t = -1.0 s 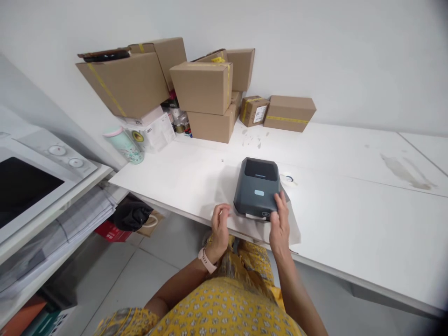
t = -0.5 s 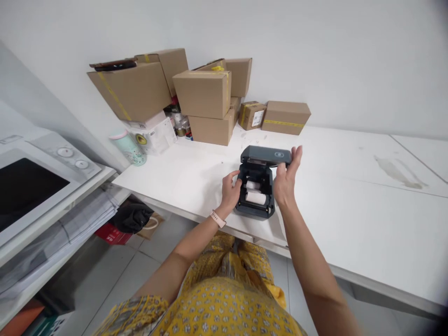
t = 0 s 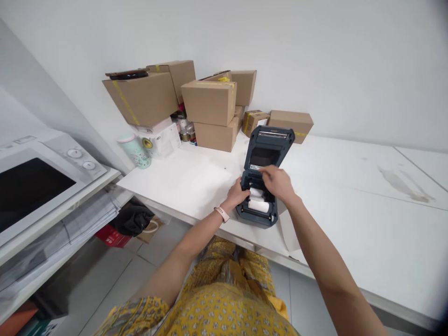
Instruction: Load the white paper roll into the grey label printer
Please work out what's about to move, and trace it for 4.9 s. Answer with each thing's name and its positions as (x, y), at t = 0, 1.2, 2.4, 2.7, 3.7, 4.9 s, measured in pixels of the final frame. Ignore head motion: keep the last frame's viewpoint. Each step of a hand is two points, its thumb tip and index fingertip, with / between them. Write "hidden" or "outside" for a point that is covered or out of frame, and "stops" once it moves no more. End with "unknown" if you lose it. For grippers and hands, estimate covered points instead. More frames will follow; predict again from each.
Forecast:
large white paper roll: (286, 189) (286, 189) (274, 179) (259, 188) (257, 189) hidden
small white paper roll: (256, 193) (314, 216) hidden hidden hidden (315, 213)
left hand: (249, 192)/(244, 177) (242, 189)/(242, 178) (242, 190)/(242, 178) (241, 190)/(242, 179) (241, 190)/(243, 178) (250, 244)/(257, 244)
right hand: (265, 173)/(260, 170) (307, 215)/(314, 211) (272, 186)/(271, 172) (259, 196)/(254, 180) (284, 115)/(275, 123) (267, 215)/(261, 199)

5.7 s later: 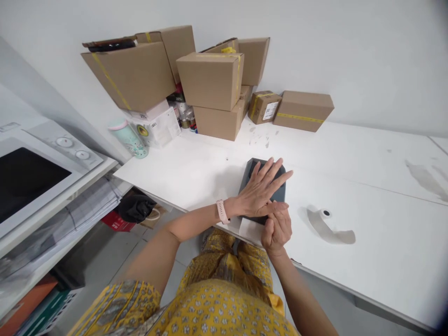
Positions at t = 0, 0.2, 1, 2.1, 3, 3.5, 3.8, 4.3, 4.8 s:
grey label printer: (263, 189) (263, 187) (260, 197) (261, 191) (263, 193) (266, 187) (267, 178) stops
large white paper roll: (261, 185) (261, 185) (261, 185) (261, 185) (261, 185) (261, 185) (261, 185) (259, 184) (281, 187)
left hand: (290, 207)/(294, 177) (294, 212)/(299, 180) (258, 231)/(254, 241) (231, 219)/(234, 220) (240, 210)/(237, 194) (239, 179)/(243, 169) (245, 186)/(246, 176) (246, 187)/(247, 180) (245, 187)/(246, 180)
right hand: (269, 222)/(266, 208) (271, 223)/(267, 208) (288, 220)/(270, 200) (268, 203)/(261, 202) (280, 224)/(288, 207) (301, 187)/(310, 160) (308, 130)/(320, 110) (259, 190)/(256, 171) (282, 201)/(273, 173)

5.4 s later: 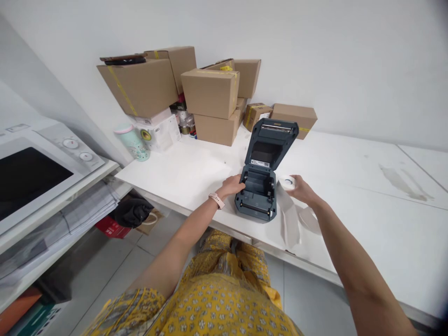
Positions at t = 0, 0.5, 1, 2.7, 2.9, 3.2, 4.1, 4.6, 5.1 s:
small white paper roll: (314, 209) (314, 210) hidden (253, 191) (253, 187) stops
right hand: (282, 191)/(288, 177) (319, 214)/(310, 205) unknown

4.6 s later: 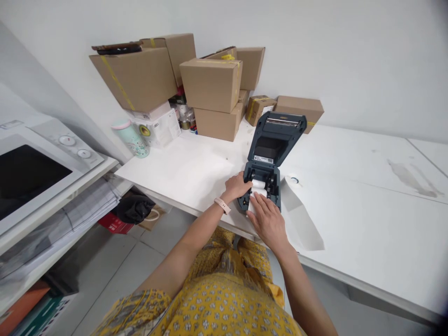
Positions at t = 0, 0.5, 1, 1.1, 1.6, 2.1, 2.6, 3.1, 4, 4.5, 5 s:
grey label printer: (265, 172) (265, 172) (263, 176) (263, 175) (263, 186) (263, 185) (263, 186) (262, 187) (264, 186) (265, 179) (264, 174)
left hand: (249, 183)/(246, 177) (250, 183)/(247, 175) (256, 207)/(238, 184) (256, 209)/(236, 186) (257, 216)/(237, 190) (248, 196)/(235, 185) (245, 209)/(241, 211) (260, 213)/(258, 227) (259, 212)/(239, 187) (258, 214)/(239, 189) (246, 200)/(238, 186)
right hand: (249, 211)/(250, 198) (249, 213)/(250, 198) (306, 121)/(313, 111) (307, 104)/(300, 109) (275, 206)/(270, 191) (276, 214)/(268, 197) (281, 214)/(270, 198) (277, 213)/(266, 201) (277, 206)/(280, 190) (293, 150)/(312, 128) (315, 135)/(312, 123)

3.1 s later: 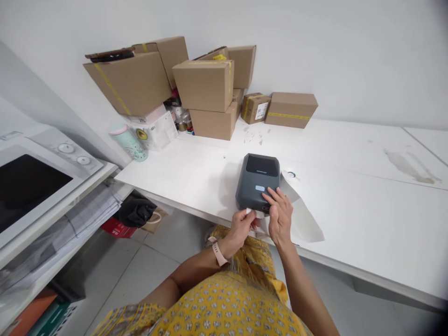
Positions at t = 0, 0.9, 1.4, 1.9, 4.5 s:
grey label printer: (258, 183) (260, 181) (260, 174) (260, 170) (260, 170)
large white paper roll: (289, 177) (289, 177) (289, 177) (289, 177) (284, 165)
left hand: (257, 208)/(256, 222) (257, 207)/(236, 184) (256, 210)/(236, 186) (243, 196)/(235, 183) (243, 180)/(246, 167)
right hand: (274, 207)/(262, 196) (273, 200)/(275, 184) (285, 144)/(302, 122) (306, 128)/(303, 117) (277, 171)/(278, 157)

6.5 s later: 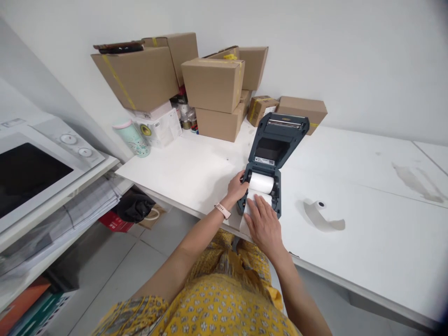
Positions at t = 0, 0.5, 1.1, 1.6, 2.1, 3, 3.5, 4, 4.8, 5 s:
grey label printer: (265, 171) (265, 170) (264, 173) (261, 178) (262, 187) (266, 183) (264, 186) stops
left hand: (245, 183)/(247, 171) (252, 191)/(248, 178) (250, 196)/(245, 181) (251, 203)/(245, 187) (234, 190)/(231, 176) (288, 191)/(290, 175) (252, 225)/(250, 230) (256, 224)/(253, 231) (244, 210)/(239, 194) (243, 207)/(238, 191)
right hand: (246, 215)/(247, 198) (247, 216)/(247, 199) (284, 166)/(286, 151) (287, 142)/(279, 132) (264, 216)/(263, 201) (265, 218)/(264, 205) (275, 216)/(274, 196) (267, 208)/(264, 195) (278, 214)/(282, 198) (279, 215)/(287, 199)

